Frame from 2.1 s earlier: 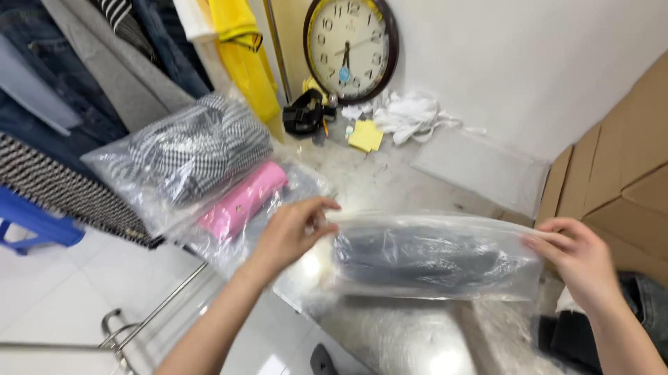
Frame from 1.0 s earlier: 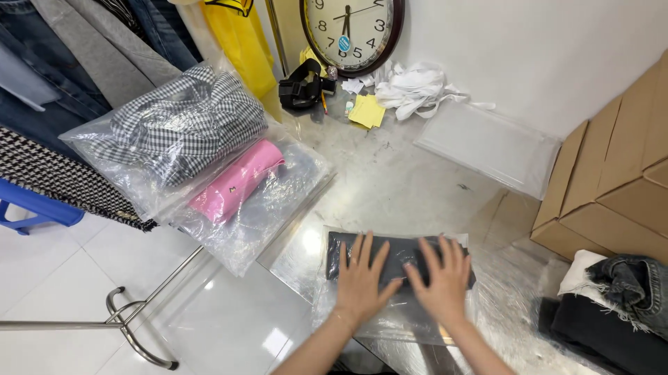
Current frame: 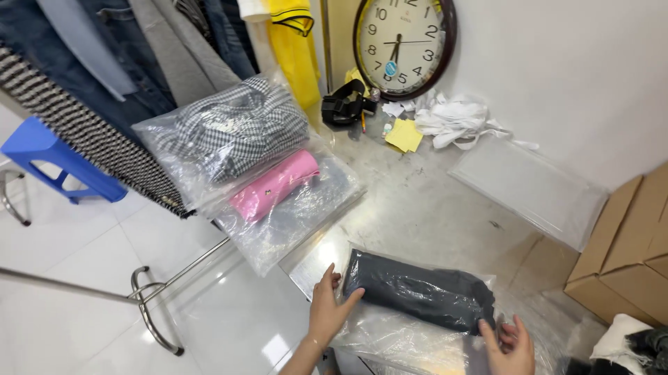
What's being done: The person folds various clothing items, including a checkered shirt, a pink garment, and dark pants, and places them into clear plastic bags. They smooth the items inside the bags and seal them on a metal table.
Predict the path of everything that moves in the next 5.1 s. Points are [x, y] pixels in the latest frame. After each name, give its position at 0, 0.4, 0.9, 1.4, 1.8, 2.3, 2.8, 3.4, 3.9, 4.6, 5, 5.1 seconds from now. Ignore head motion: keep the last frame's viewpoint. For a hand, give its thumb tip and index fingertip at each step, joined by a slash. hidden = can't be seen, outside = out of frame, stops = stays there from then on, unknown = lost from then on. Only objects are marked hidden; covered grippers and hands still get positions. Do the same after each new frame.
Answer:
clear plastic bag with dark gray garment: [417, 302] [417, 299] [261, 117] [230, 137] [240, 129] stops
clear plastic zip bag: hidden hidden hidden hidden hidden hidden hidden [436, 291] [418, 303] [382, 290] [400, 301] [395, 293]
left hand: [365, 290]/[331, 265] [372, 292]/[355, 281] [182, 134]/[165, 134] [175, 136]/[125, 130] [269, 158]/[262, 138] [399, 252]/[398, 227] [400, 239]/[402, 223] [398, 288]/[401, 263] [380, 297]/[388, 273] [342, 258]/[351, 253] [352, 266]/[347, 221] [377, 283]/[377, 235]
right hand: [482, 321]/[512, 317] [481, 303]/[483, 306] [327, 86]/[335, 81] [273, 85]/[290, 78] [381, 131]/[384, 130] [536, 223]/[534, 226] [546, 215]/[539, 219] [442, 321]/[464, 319] [450, 343]/[458, 341] [400, 315]/[425, 310] [447, 369]/outside outside

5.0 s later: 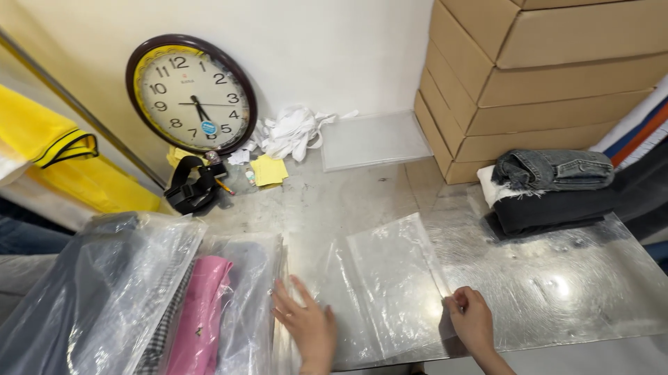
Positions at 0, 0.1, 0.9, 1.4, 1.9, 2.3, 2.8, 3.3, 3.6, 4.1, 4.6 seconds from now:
clear plastic zip bag: [384, 292] [379, 291] [404, 266] [399, 265] [407, 264] [423, 259] [423, 259] [405, 275] [405, 275] [420, 244] [423, 246]
frayed gray denim shorts: [553, 170] [553, 170] [553, 170] [542, 173] [580, 150] [533, 247] [537, 262] [571, 289] [542, 294] [536, 319] [451, 262]
left hand: [330, 306]/[293, 277] [361, 298]/[329, 263] [450, 267]/[451, 277] [449, 268]/[452, 275] [475, 258]/[450, 250] [568, 229]/[531, 200] [557, 280]/[508, 234] [503, 285]/[485, 272] [490, 283]/[483, 284] [493, 268]/[491, 267] [526, 292]/[521, 291]
right hand: [449, 300]/[455, 304] [465, 300]/[469, 304] [544, 253]/[544, 243] [549, 191]/[542, 150] [618, 157]/[629, 131] [578, 230]/[559, 208] [548, 261]/[533, 258] [583, 271]/[614, 277] [558, 270]/[572, 272] [519, 296]/[505, 272] [480, 264]/[470, 244]

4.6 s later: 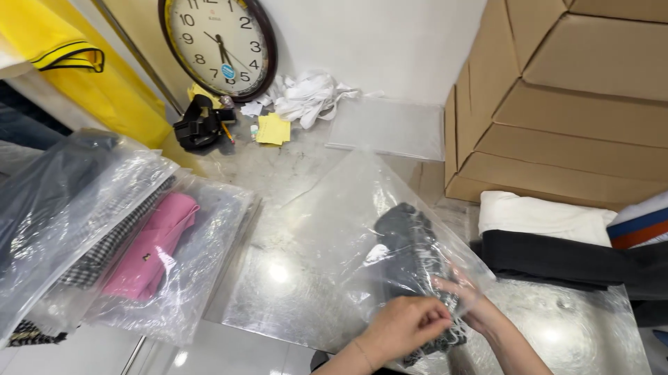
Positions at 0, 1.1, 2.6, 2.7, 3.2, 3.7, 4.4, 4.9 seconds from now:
clear plastic zip bag: [381, 245] [396, 233] [390, 253] [383, 257] [361, 270] [355, 264] [357, 293] [352, 285]
frayed gray denim shorts: [415, 271] [392, 216] [362, 189] [361, 191] [362, 203] [358, 202] [353, 286] [347, 279]
left hand: [450, 325]/[448, 322] [381, 311]/[377, 304] [357, 318]/[358, 318] [344, 325]/[343, 326] [286, 300]/[296, 304] [289, 262]/[325, 252] [299, 284]/[298, 306] [333, 279]/[319, 252]
right hand: [434, 282]/[437, 259] [414, 204]/[390, 205] unknown

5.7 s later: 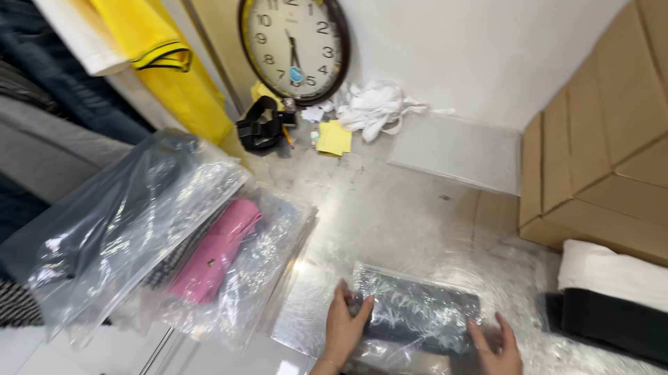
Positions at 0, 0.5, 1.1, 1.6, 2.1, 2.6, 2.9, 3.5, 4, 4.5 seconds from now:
clear plastic zip bag: [417, 318] [391, 288] [62, 198] [88, 217] [85, 214] [105, 222] [108, 221] [121, 213] stops
frayed gray denim shorts: [417, 312] [389, 283] [62, 199] [85, 214] [94, 208] [107, 219] [110, 219] [112, 207] stops
left hand: [373, 296]/[343, 277] [334, 291]/[319, 290] outside [26, 238]/outside [73, 221]/outside [93, 187]/[75, 185] [92, 195]/[72, 190] [136, 207]/[88, 186] [377, 268]/[364, 242] [376, 258]/[366, 237]
right hand: [467, 322]/[494, 317] [445, 269]/[445, 275] [103, 108]/[137, 92] [127, 138]/[159, 115] [162, 178]/[170, 133] [109, 185]/[101, 164] [117, 191]/[104, 169] [335, 185]/[337, 175] [461, 190]/[466, 181] [466, 181]/[462, 181]

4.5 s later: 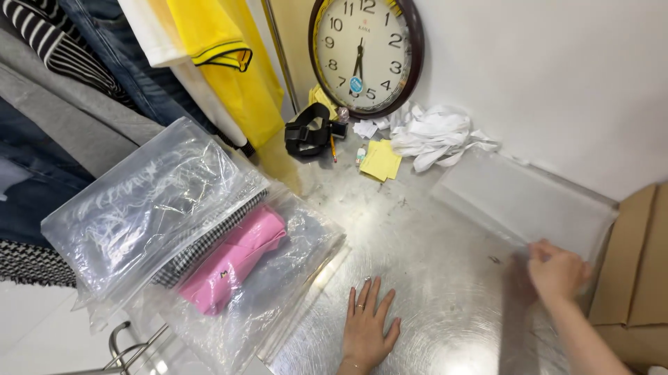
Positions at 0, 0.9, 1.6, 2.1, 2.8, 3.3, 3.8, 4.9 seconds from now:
clear plastic zip bag: [527, 203] outside [386, 364] outside outside [420, 369] [412, 361] outside
left hand: [399, 318]/[394, 289] [371, 359]/[358, 320] outside outside/[413, 372] [382, 330]/[387, 328] [319, 349]/[308, 320] unknown
right hand: [533, 250]/[527, 248] outside outside outside/[428, 363] outside outside outside outside

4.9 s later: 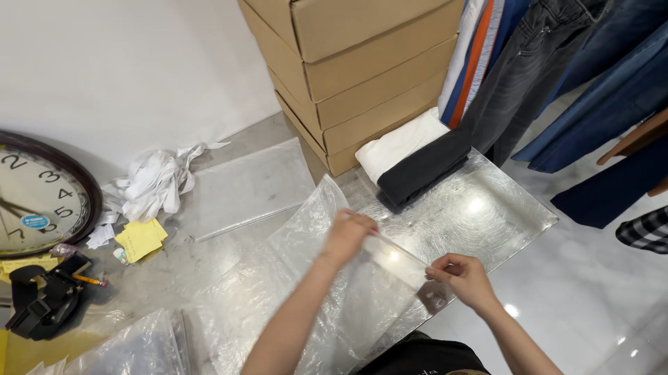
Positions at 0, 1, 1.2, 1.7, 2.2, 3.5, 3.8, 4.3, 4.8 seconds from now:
clear plastic zip bag: [313, 292] [314, 287] [314, 278] [316, 275] [317, 295] [285, 330] [283, 329] [302, 271] [311, 256]
folded black garment: [423, 170] [423, 170] [423, 170] [430, 163] [442, 204] [380, 312] [358, 334] [295, 250] [295, 214]
left hand: [376, 246]/[380, 231] [413, 242]/[404, 243] [410, 245]/[405, 246] [400, 249]/[397, 245] [411, 265]/[394, 246] [350, 280]/[354, 281] [360, 254]/[363, 258] [305, 319]/[282, 301] [293, 364]/[275, 331]
right hand: [427, 272]/[432, 273] [425, 291]/[428, 289] [444, 212]/[438, 213] [426, 148]/[436, 160] [443, 189]/[437, 190] [379, 299]/[377, 287] [359, 304]/[359, 288] [296, 240]/[296, 234] [303, 208]/[306, 213]

